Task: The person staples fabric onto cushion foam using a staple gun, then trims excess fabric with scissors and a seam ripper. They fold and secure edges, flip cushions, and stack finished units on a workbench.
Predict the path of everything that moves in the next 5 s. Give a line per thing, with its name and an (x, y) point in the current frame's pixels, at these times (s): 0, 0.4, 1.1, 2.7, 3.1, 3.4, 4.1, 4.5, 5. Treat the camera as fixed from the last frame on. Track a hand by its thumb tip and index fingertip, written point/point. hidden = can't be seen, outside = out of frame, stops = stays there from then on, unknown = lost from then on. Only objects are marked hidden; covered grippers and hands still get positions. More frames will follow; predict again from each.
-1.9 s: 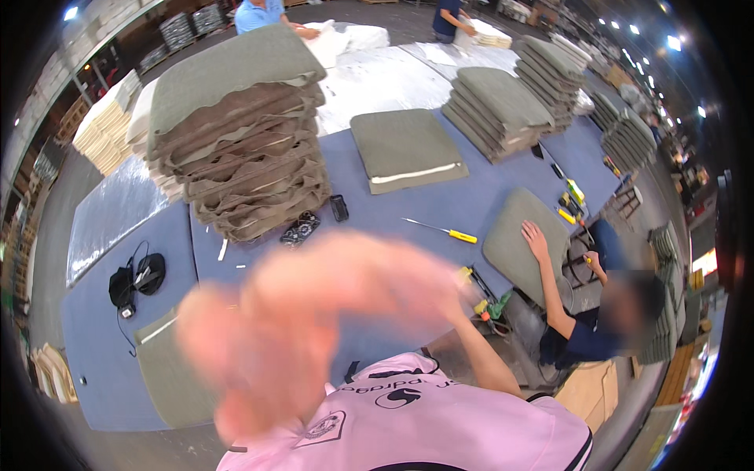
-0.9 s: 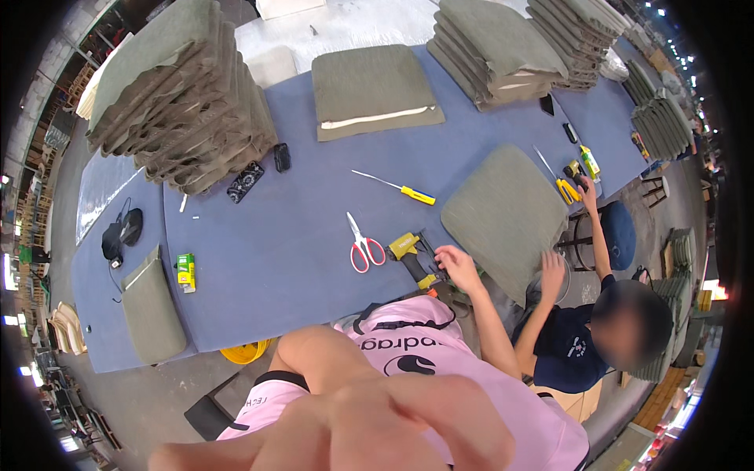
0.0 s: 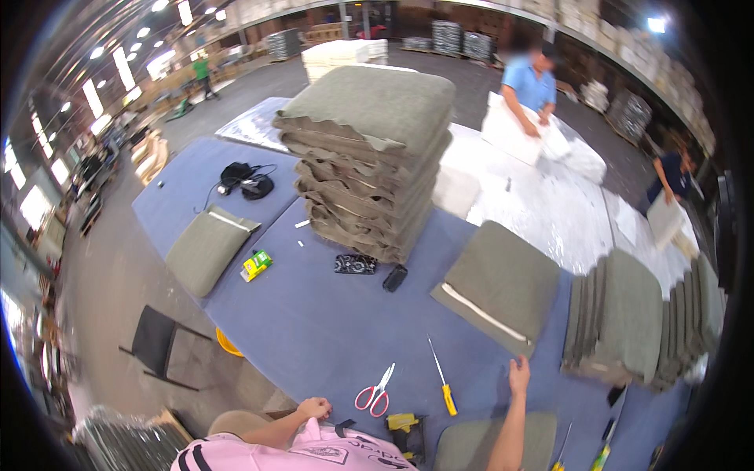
olive green fabric seat cushion: (498, 284) (499, 284) (419, 330) (315, 349) (331, 352) (324, 351) (303, 367) (299, 367) (295, 374)
left hand: (331, 405)/(330, 411) (328, 408)/(327, 416) (312, 409)/(314, 400) (257, 337)/(250, 332) (285, 351)/(284, 350) (267, 359)/(271, 355) (236, 390)/(235, 369) (156, 416)/(158, 411) (244, 372)/(246, 365)
right hand: (512, 361)/(520, 356) (535, 322)/(531, 326) (471, 365)/(471, 366) (337, 404)/(363, 397) (336, 412)/(367, 399) (343, 408)/(369, 397) (363, 399)/(372, 400) (362, 398)/(371, 396) (356, 407)/(363, 405)

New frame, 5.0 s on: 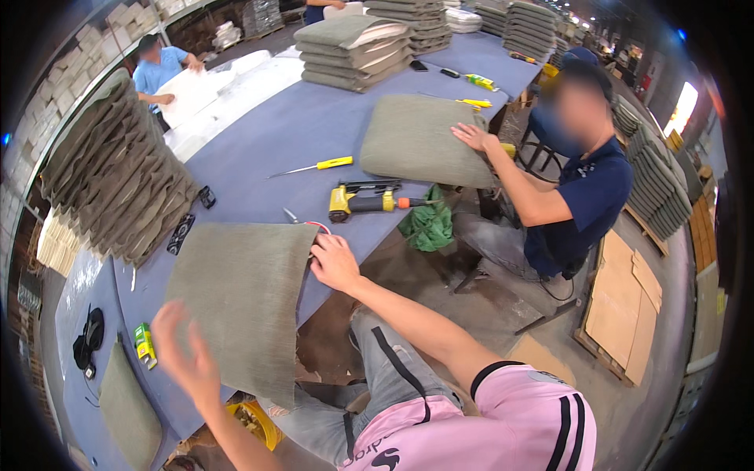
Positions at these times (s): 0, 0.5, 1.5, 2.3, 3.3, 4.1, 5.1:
olive green fabric seat cushion: (239, 304) (240, 300) (268, 341) (273, 339) (274, 340) (274, 342) (267, 336)
long yellow-handled screwdriver tool: (315, 167) (305, 169) (332, 256) (296, 359) (315, 374) (314, 384) (305, 390)
left hand: (191, 336)/(177, 321) (189, 308)/(175, 303) (190, 335)/(177, 334) (190, 333)/(179, 330) (190, 334)/(180, 332) (190, 334)/(179, 332) (187, 344)/(173, 339)
right hand: (315, 261)/(312, 250) (329, 184)/(322, 168) (353, 279)/(357, 267) (341, 347)/(301, 347) (350, 380)/(345, 365) (348, 384)/(351, 391) (335, 399)/(342, 384)

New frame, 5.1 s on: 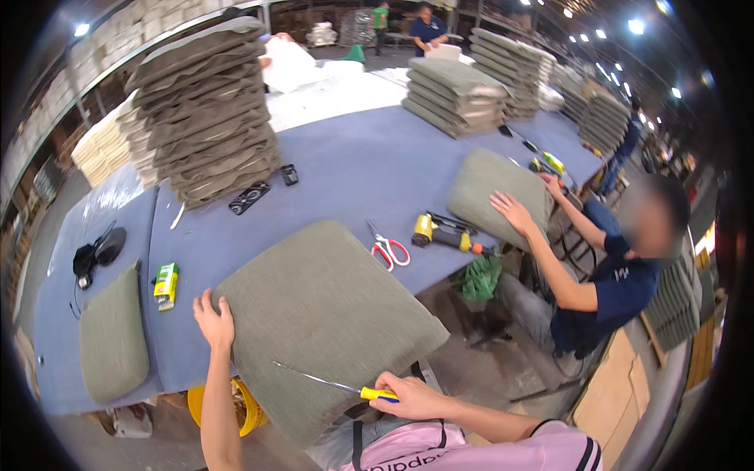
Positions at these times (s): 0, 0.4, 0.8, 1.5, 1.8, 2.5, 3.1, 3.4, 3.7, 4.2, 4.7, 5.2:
olive green fabric seat cushion: (324, 324) (337, 320) (340, 317) (318, 312) (321, 312) (340, 321) (336, 327) (336, 327) (336, 327) (315, 328) stops
long yellow-handled screwdriver tool: (344, 386) (341, 398) (325, 397) (330, 401) (329, 395) (319, 405) (317, 403) (336, 381) (362, 376) (396, 361) (403, 366) (400, 355)
left hand: (226, 299)/(212, 288) (280, 356)/(261, 328) (269, 351)/(255, 329) (264, 365)/(261, 368) (259, 356)/(258, 358) (208, 357)/(213, 346) (203, 384)/(200, 382) (229, 310)/(222, 297) (260, 250)/(252, 242) (279, 247)/(275, 250) stops
right hand: (373, 403)/(380, 392) (365, 401)/(363, 419) (348, 405)/(344, 421) (358, 408)/(356, 419) (360, 404)/(356, 414) (350, 413)/(349, 418) (349, 419)/(341, 412) (360, 410)/(352, 396) (391, 406)/(386, 387) (433, 386)/(426, 368) (437, 386)/(431, 372) (436, 375)/(431, 356)

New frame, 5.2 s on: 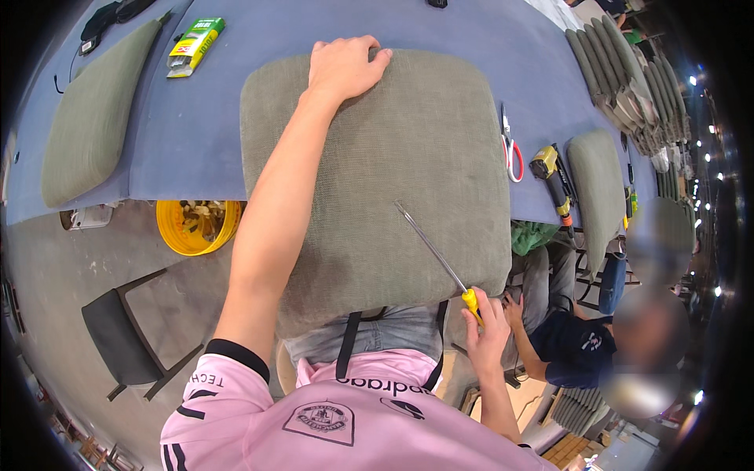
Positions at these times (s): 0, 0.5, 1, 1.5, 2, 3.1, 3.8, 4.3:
olive green fabric seat cushion: (379, 188) (379, 187) (381, 188) (381, 186) (391, 188) (399, 188) (391, 187) (391, 185)
long yellow-handled screwdriver tool: (447, 267) (446, 272) (430, 277) (422, 278) (424, 275) (528, 288) (511, 255) (519, 251)
right hand: (468, 315)/(478, 293) (477, 314)/(470, 308) (440, 331)/(447, 320) (432, 331)/(436, 314) (451, 316)/(452, 304) (511, 305)/(501, 299) (526, 304)/(531, 274) (538, 301)/(542, 271)

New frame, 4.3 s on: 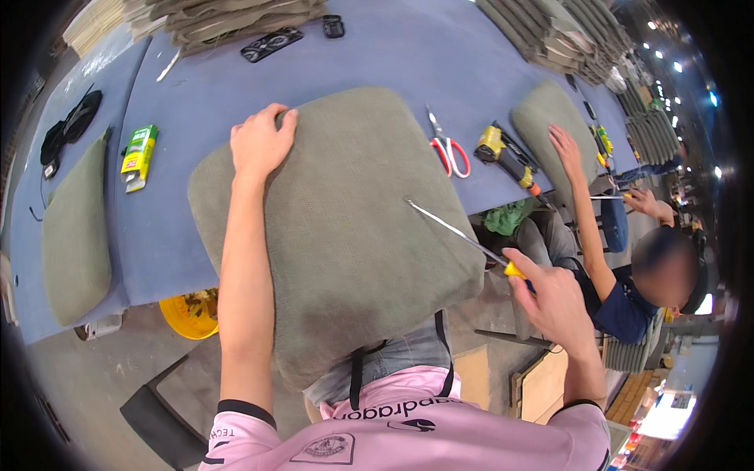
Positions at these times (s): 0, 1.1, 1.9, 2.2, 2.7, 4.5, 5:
long yellow-handled screwdriver tool: (477, 245) (429, 271) (430, 271) (455, 281) (466, 265) (473, 258) (483, 243)
left hand: (290, 115)/(282, 115) (386, 162)/(391, 149) (385, 160)/(389, 150) (394, 159)/(396, 149) (388, 158)/(389, 147) stops
right hand: (514, 285)/(507, 255) (454, 310)/(457, 293) (454, 316)/(466, 298) (473, 325)/(481, 298) (493, 308)/(496, 279) (510, 297)/(506, 267) (523, 278)/(514, 253)

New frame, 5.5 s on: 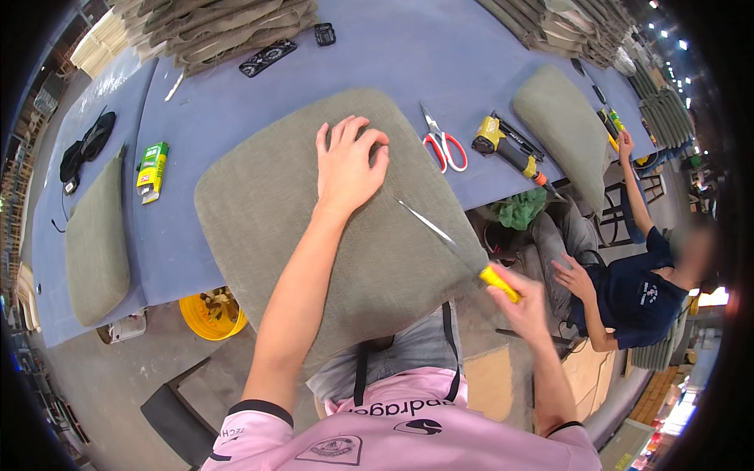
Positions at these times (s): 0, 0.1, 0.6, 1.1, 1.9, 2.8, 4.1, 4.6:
olive green fabric seat cushion: (344, 221) (344, 221) (344, 221) (344, 221) (344, 221) (341, 230) (325, 217) (389, 142)
long yellow-handled screwdriver tool: (464, 257) (446, 262) (453, 254) (432, 266) (442, 108) stops
left hand: (380, 150)/(381, 144) (377, 150)/(378, 144) (397, 188)/(393, 157) (405, 194)/(398, 160) (353, 138)/(351, 139) (334, 358)/(320, 352) (244, 298)/(250, 277) (403, 296)/(348, 258)
right hand: (493, 289)/(494, 262) (477, 294)/(468, 283) (474, 288)/(483, 281) (457, 292)/(444, 309) (433, 290)/(452, 270) (422, 328)/(459, 295) (464, 161)/(462, 159) (388, 217)/(379, 177)

